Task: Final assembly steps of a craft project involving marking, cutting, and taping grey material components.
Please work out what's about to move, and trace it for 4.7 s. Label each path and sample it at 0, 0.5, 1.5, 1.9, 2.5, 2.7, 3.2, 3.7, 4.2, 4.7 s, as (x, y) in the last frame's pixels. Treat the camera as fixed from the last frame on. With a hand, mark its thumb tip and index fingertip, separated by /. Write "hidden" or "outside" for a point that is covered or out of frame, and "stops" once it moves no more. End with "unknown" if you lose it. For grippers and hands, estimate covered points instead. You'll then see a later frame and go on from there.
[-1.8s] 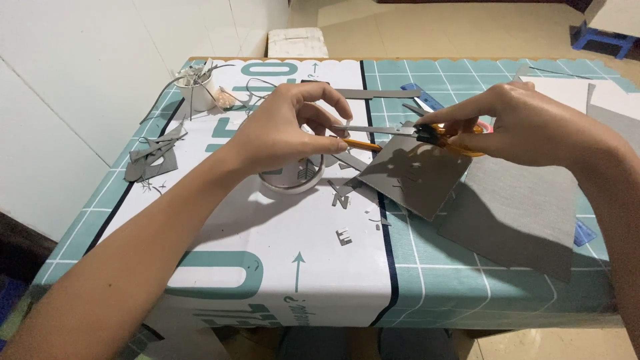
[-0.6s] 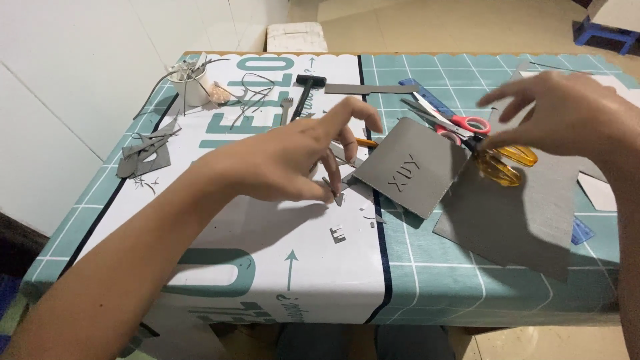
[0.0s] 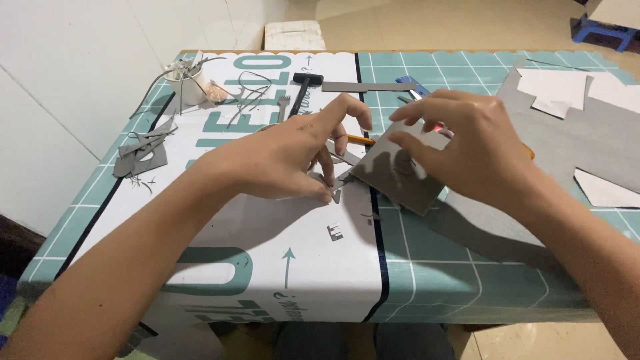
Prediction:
small grey letter cutout: (334, 190) (356, 158) (382, 140) (384, 127) (387, 113) (389, 115) (391, 113) (390, 111) stops
left hand: (327, 198)/(365, 135) (357, 156)/(353, 83) (374, 132)/(378, 129) (372, 123)/(384, 112) (370, 117)/(384, 103) (376, 124)/(389, 106) stops
right hand: (391, 136)/(393, 124) (383, 134)/(383, 155) (394, 143)/(381, 140) (396, 138)/(382, 135) (399, 124)/(384, 120) (397, 125)/(383, 120) (399, 124)/(385, 122) (401, 122)/(386, 120) (404, 117)/(392, 118) (405, 117)/(391, 115)

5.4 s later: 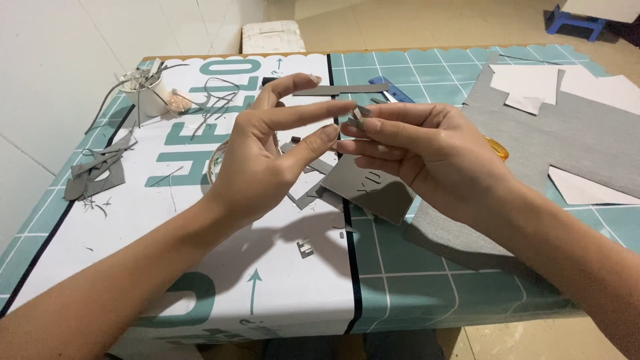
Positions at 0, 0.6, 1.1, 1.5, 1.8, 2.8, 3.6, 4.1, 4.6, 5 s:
small grey letter cutout: (358, 116) (342, 150) (342, 151) (331, 145) (311, 174) (308, 194) stops
grey letter E cutout: (305, 249) (305, 249) (305, 249) (305, 249) (305, 249) (305, 249) (343, 157) (344, 126) (344, 132) (342, 135)
left hand: (336, 133)/(348, 103) (336, 139)/(337, 139) (338, 139)/(338, 145) (330, 140)/(327, 139) (315, 170)/(314, 170) (321, 201)/(314, 198) (339, 164)/(333, 157) (346, 138)/(337, 130) (336, 132)/(334, 112) (336, 137)/(333, 117)
right hand: (369, 127)/(351, 118) (350, 150)/(355, 136) (350, 148)/(356, 136) (348, 159)/(344, 134) (356, 151)/(354, 126) (354, 156)/(353, 158) (349, 147)/(340, 159) (354, 131)/(342, 140) (352, 136)/(343, 143) (352, 139)/(342, 147)

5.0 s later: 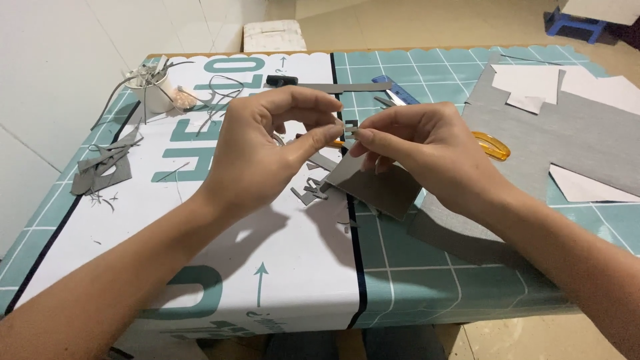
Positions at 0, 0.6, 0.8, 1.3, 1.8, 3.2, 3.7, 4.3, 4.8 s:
grey letter E cutout: (350, 129) (350, 141) (352, 141) (348, 133) (344, 127) (357, 117) stops
left hand: (343, 131)/(341, 112) (340, 129)/(336, 108) (340, 130)/(342, 120) (344, 125)/(341, 119) (341, 128)/(341, 94) (324, 107)/(365, 99) (321, 104)/(363, 95) (320, 106)/(366, 100) (315, 99)/(363, 100)
right hand: (359, 134)/(348, 142) (356, 147)/(347, 156) (357, 147)/(348, 155) (355, 135)/(347, 155) (351, 135)/(336, 140) (372, 121)/(355, 113) stops

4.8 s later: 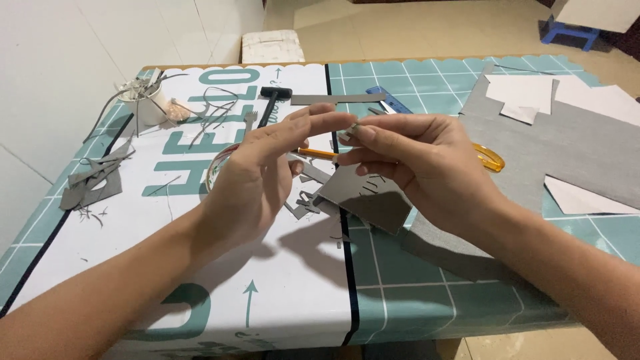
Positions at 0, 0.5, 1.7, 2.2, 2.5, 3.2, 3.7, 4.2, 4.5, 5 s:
left hand: (303, 118)/(353, 118) (301, 122)/(353, 125) (337, 148)/(352, 125) (330, 145)/(350, 122) (328, 146)/(346, 120) (329, 145)/(350, 123) stops

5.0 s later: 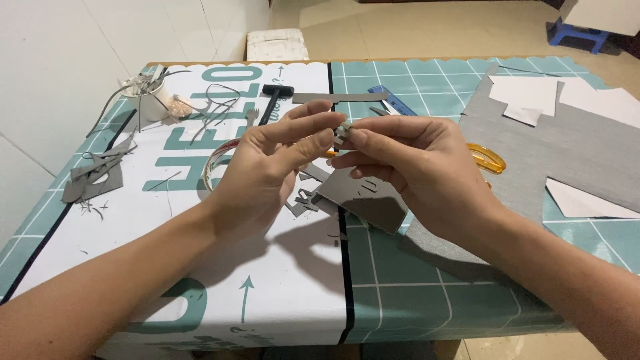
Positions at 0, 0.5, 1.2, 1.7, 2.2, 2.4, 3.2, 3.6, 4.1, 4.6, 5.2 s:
grey letter E cutout: (342, 133) (344, 134) (348, 133) (337, 150) (334, 153) (335, 154) (337, 157) (336, 162) (336, 162) (334, 164) (342, 150)
left hand: (329, 138)/(342, 123) (333, 144)/(342, 124) (337, 142)/(333, 93) (334, 134)/(337, 144) (332, 142)/(332, 144) (331, 142)/(329, 145) (333, 150)/(340, 151) (329, 156)/(338, 160) (329, 159)/(336, 160) (327, 157)/(333, 156) (335, 186)/(320, 164)
right hand: (356, 137)/(340, 131) (359, 142)/(340, 127) (362, 134)/(347, 127) (347, 147)/(333, 138) (343, 153)/(328, 157) (342, 155)/(328, 157) (342, 159)/(335, 169) (343, 166)/(331, 171) (340, 168)/(329, 172) (341, 169)/(331, 171) (352, 152)/(342, 160)

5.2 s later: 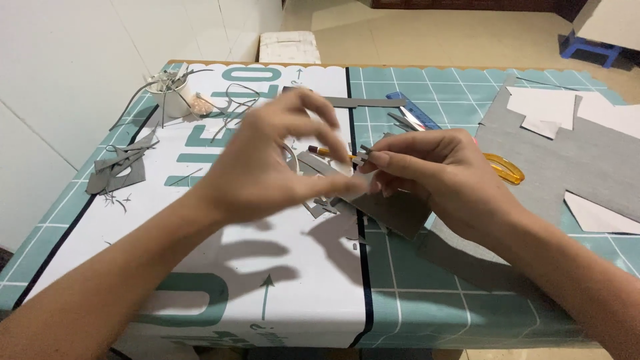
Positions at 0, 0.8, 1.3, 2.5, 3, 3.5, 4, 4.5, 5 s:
left hand: (361, 189)/(346, 167) (347, 169)/(368, 145) (351, 158)/(358, 142) (351, 146)/(359, 131) (358, 158)/(356, 156) (360, 166)/(364, 163) (356, 159)/(365, 151) (356, 161)/(369, 154) (356, 165)/(362, 166)
right hand: (376, 157)/(364, 164) (382, 153)/(370, 155) (382, 156)/(371, 158) (386, 158)/(374, 155) (369, 168)/(360, 179) (369, 169)/(359, 179) (377, 154)/(366, 161) (372, 158)/(363, 172) (368, 166)/(367, 182)

